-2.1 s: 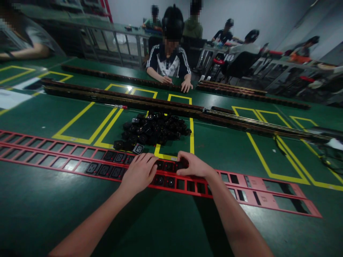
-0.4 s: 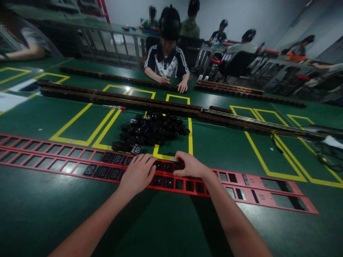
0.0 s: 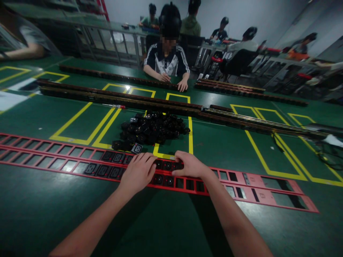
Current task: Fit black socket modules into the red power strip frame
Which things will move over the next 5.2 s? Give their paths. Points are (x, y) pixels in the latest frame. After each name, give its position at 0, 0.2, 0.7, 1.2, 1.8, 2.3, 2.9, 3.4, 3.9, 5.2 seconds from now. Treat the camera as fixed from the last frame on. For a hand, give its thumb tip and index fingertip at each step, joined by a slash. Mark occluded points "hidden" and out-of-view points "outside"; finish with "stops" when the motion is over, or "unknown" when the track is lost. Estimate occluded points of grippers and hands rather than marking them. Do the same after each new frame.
black socket module: hidden hidden hidden hidden (163, 153) (172, 155) (179, 153) (167, 152) hidden hidden
left hand: (154, 163)/(157, 159) (154, 163)/(157, 159) (152, 160)/(151, 149) (154, 161)/(153, 152) (157, 166)/(159, 155) (158, 168)/(161, 158) (158, 168)/(162, 159) (155, 165)/(158, 153) (153, 157)/(150, 149) (167, 154)/(171, 148)
right hand: (173, 173)/(179, 163) (172, 173)/(178, 163) (172, 166)/(173, 162) (171, 165)/(173, 162) (173, 161)/(167, 149) (174, 160)/(173, 154) (177, 154)/(174, 148) (178, 155)/(172, 147) (179, 154)/(175, 153) (178, 155)/(175, 149)

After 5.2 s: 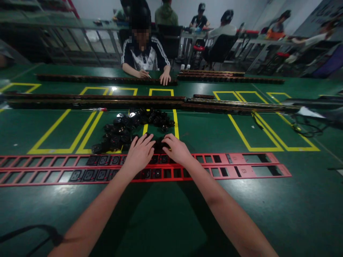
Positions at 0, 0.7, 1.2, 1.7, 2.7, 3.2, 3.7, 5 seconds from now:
left hand: (153, 148)/(157, 142) (154, 149)/(156, 144) (147, 144)/(148, 135) (149, 145)/(153, 141) (144, 149)/(147, 145) (143, 146)/(143, 142) (157, 133)/(156, 128) (163, 122)/(157, 115)
right hand: (164, 147)/(161, 142) (164, 147)/(157, 140) (167, 146)/(159, 140) (168, 144)/(164, 136) (168, 144)/(165, 141) (169, 144)/(166, 141) (169, 144)/(166, 141) (172, 143)/(170, 142)

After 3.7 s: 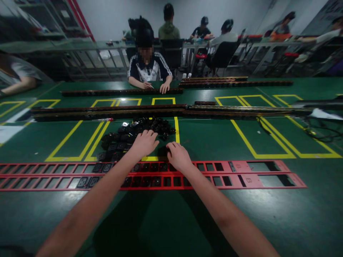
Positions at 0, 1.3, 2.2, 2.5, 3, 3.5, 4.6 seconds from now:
left hand: (158, 141)/(157, 136) (163, 131)/(158, 124) (145, 125)/(148, 122) (141, 122)/(143, 122) (139, 116)/(143, 116) (156, 119)/(158, 118) (152, 149)/(153, 143)

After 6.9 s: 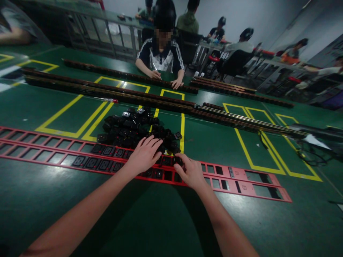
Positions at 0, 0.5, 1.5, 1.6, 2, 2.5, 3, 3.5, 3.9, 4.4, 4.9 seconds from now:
right hand: (175, 163)/(174, 156) (175, 164)/(175, 154) (174, 162)/(177, 156) (173, 162)/(176, 156) (170, 166)/(175, 159) (171, 165)/(175, 158) (172, 166)/(167, 158) (172, 165)/(167, 163) (172, 167)/(165, 162) (173, 164)/(170, 155) (174, 161)/(175, 155)

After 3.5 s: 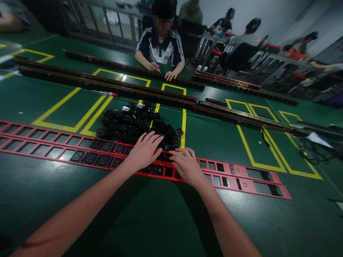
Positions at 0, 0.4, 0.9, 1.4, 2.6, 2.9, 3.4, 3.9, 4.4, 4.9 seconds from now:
black socket module: hidden hidden hidden (177, 148) (185, 153) (182, 155) (181, 163) (179, 165) (176, 169) (174, 172)
right hand: (173, 162)/(168, 159) (173, 163)/(165, 158) (174, 161)/(171, 152) (175, 157)/(176, 152) (183, 156)/(185, 157) (179, 158)/(181, 154) (172, 166)/(176, 159) (171, 170)/(172, 160) (167, 175)/(169, 162) (162, 185)/(169, 167)

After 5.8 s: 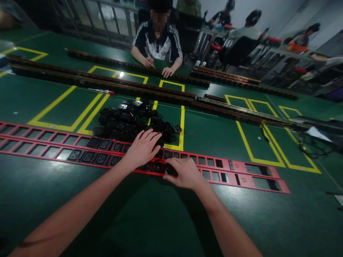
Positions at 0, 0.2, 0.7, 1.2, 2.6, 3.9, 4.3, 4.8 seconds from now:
black socket module: hidden hidden hidden hidden (184, 152) (178, 166) stops
right hand: (163, 176)/(166, 163) (162, 177)/(165, 162) (168, 163)/(169, 155) (169, 156)/(168, 143) (186, 155)/(180, 147) (168, 166)/(177, 165) (174, 160)/(178, 166) (178, 162)/(178, 165)

